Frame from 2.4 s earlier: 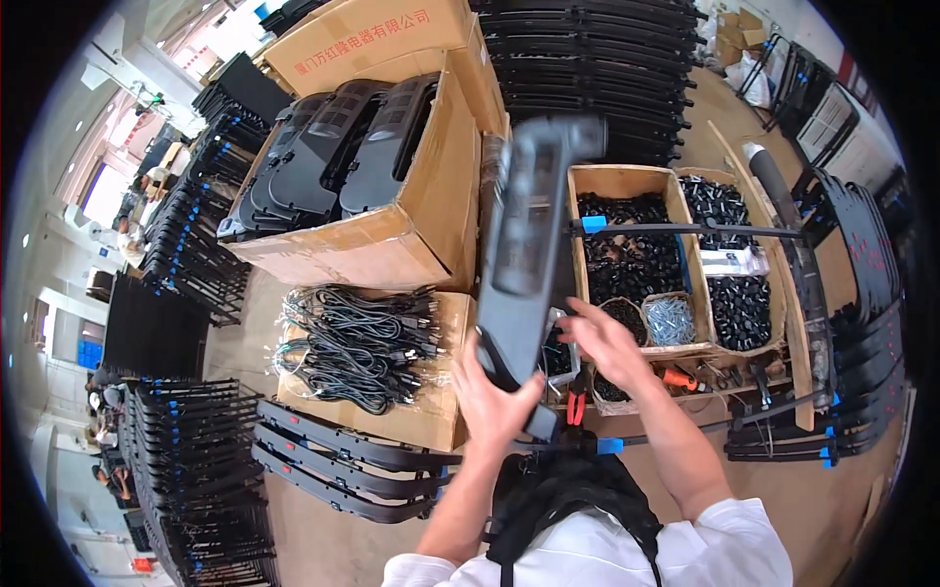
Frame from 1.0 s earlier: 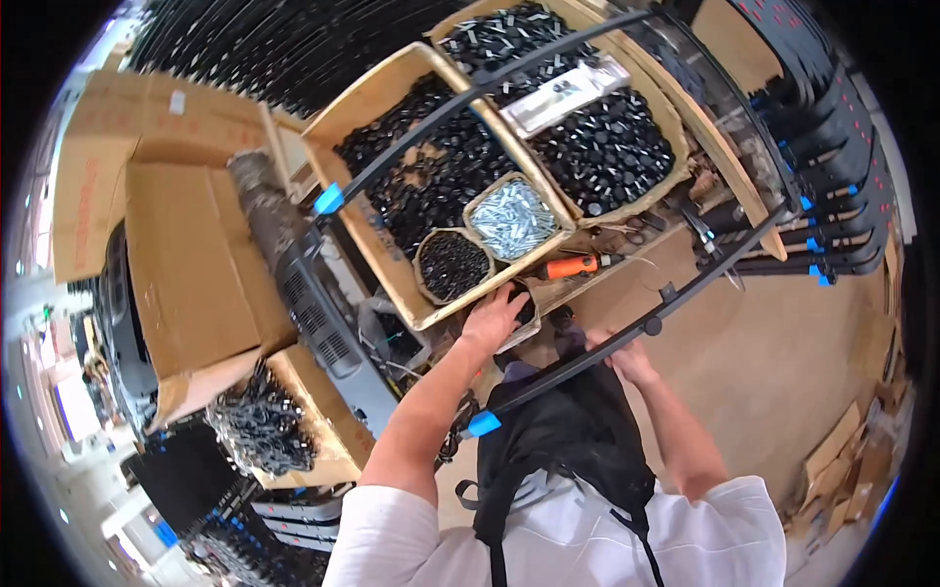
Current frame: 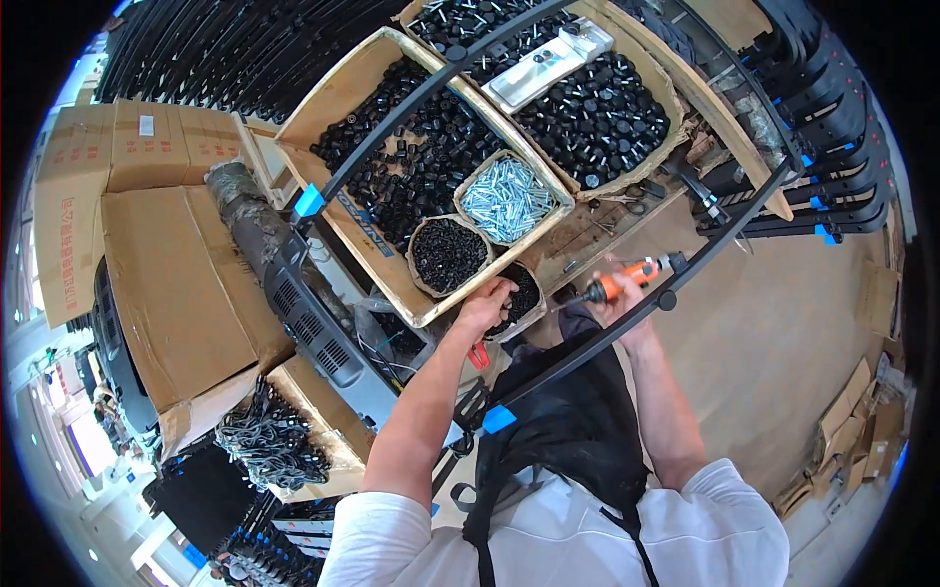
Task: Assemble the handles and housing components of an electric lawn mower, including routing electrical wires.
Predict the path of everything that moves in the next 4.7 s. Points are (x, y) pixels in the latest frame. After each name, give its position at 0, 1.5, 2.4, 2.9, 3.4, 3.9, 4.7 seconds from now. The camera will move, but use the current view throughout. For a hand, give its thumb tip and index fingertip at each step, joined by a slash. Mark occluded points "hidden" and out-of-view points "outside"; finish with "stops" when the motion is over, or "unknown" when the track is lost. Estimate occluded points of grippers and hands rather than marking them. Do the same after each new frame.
orange pneumatic screwdriver: (626, 279) (407, 433) (270, 431) (270, 415) (272, 422) (278, 421) (286, 417)
handful of small black screws: (504, 304) (424, 399) hidden hidden hidden hidden hidden
left hand: (507, 284)/(513, 294) (394, 378)/(405, 372) (379, 416)/(376, 411) (385, 405)/(382, 406) (388, 406)/(383, 407) (387, 406)/(382, 406) (376, 428)/(381, 421)
right hand: (616, 273)/(608, 257) (425, 418)/(393, 386) (303, 417)/(272, 387) (304, 403)/(276, 384) (308, 409)/(278, 393) (311, 409)/(285, 392) (317, 405)/(298, 394)

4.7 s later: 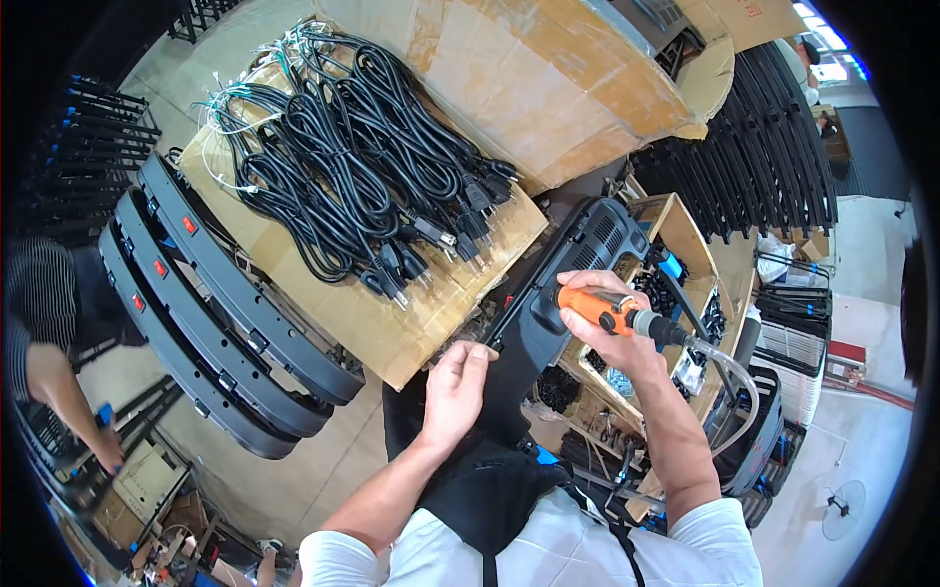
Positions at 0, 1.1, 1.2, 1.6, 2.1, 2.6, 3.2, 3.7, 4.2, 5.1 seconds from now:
orange pneumatic screwdriver: (604, 310) (634, 485) (628, 496) (604, 515) (574, 532) (567, 539) (571, 519) (567, 503) (562, 486) (555, 503)
handful of small black screws: hidden (513, 451) (512, 462) (501, 481) (483, 472) (480, 477) hidden hidden hidden (474, 452)
left hand: (486, 357)/(493, 357) (525, 425)/(541, 428) (522, 438)/(535, 432) (511, 459)/(518, 457) (498, 448)/(502, 457) (504, 454)/(505, 465) (452, 394)/(445, 366) (464, 390)/(445, 357) (437, 398)/(441, 410) (483, 425)/(492, 433)
right hand: (566, 315)/(571, 286) (606, 488)/(629, 456) (602, 500)/(623, 469) (578, 518)/(599, 492) (546, 528)/(576, 506) (538, 532)/(568, 512) (544, 511)/(572, 493) (541, 496)/(559, 474) (531, 484)/(544, 466) (523, 500)/(544, 476)

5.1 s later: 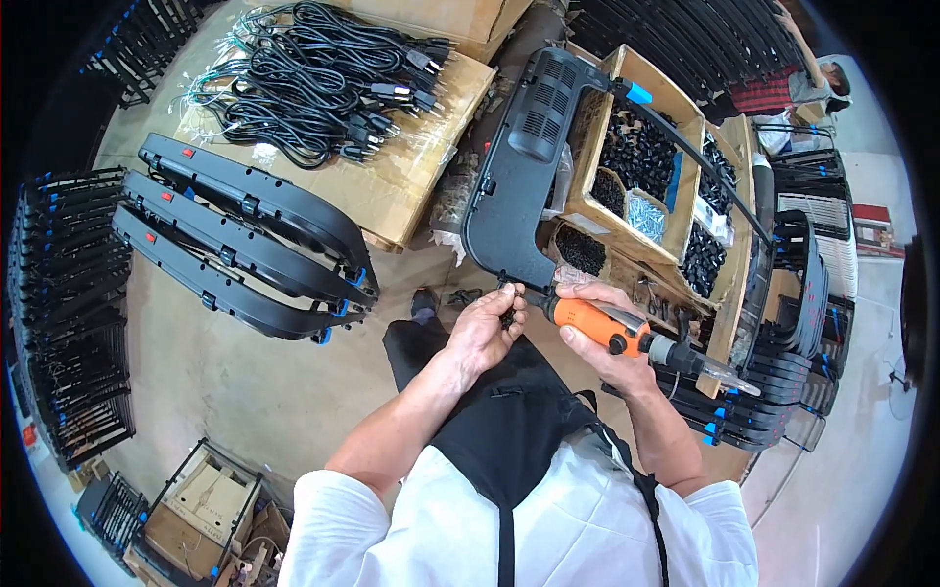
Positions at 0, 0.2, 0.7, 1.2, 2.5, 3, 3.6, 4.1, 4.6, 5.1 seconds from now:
orange pneumatic screwdriver: (602, 327) (601, 325) (591, 322) (564, 302) (583, 259) (583, 242) (563, 225) (538, 225) (561, 210) (697, 133)
handful of small black screws: (507, 317) (505, 316) (509, 316) hidden (489, 269) (493, 260) (503, 267) (487, 268) (472, 269) (595, 157)
left hand: (507, 284)/(519, 290) (504, 284)/(517, 288) (504, 281)/(520, 288) (504, 296)/(517, 310) (485, 233)/(495, 239) (484, 225)/(495, 228) (492, 236)/(510, 238) (495, 252)/(507, 254) (469, 227)/(485, 240) (587, 118)/(602, 127)
right hand: (565, 335)/(577, 295) (563, 333)/(575, 291) (555, 329)/(564, 287) (531, 307)/(535, 279) (541, 271)/(552, 223) (540, 255)/(551, 208) (523, 233)/(533, 191) (501, 232)/(506, 204) (518, 217)/(529, 179) (663, 131)/(672, 101)

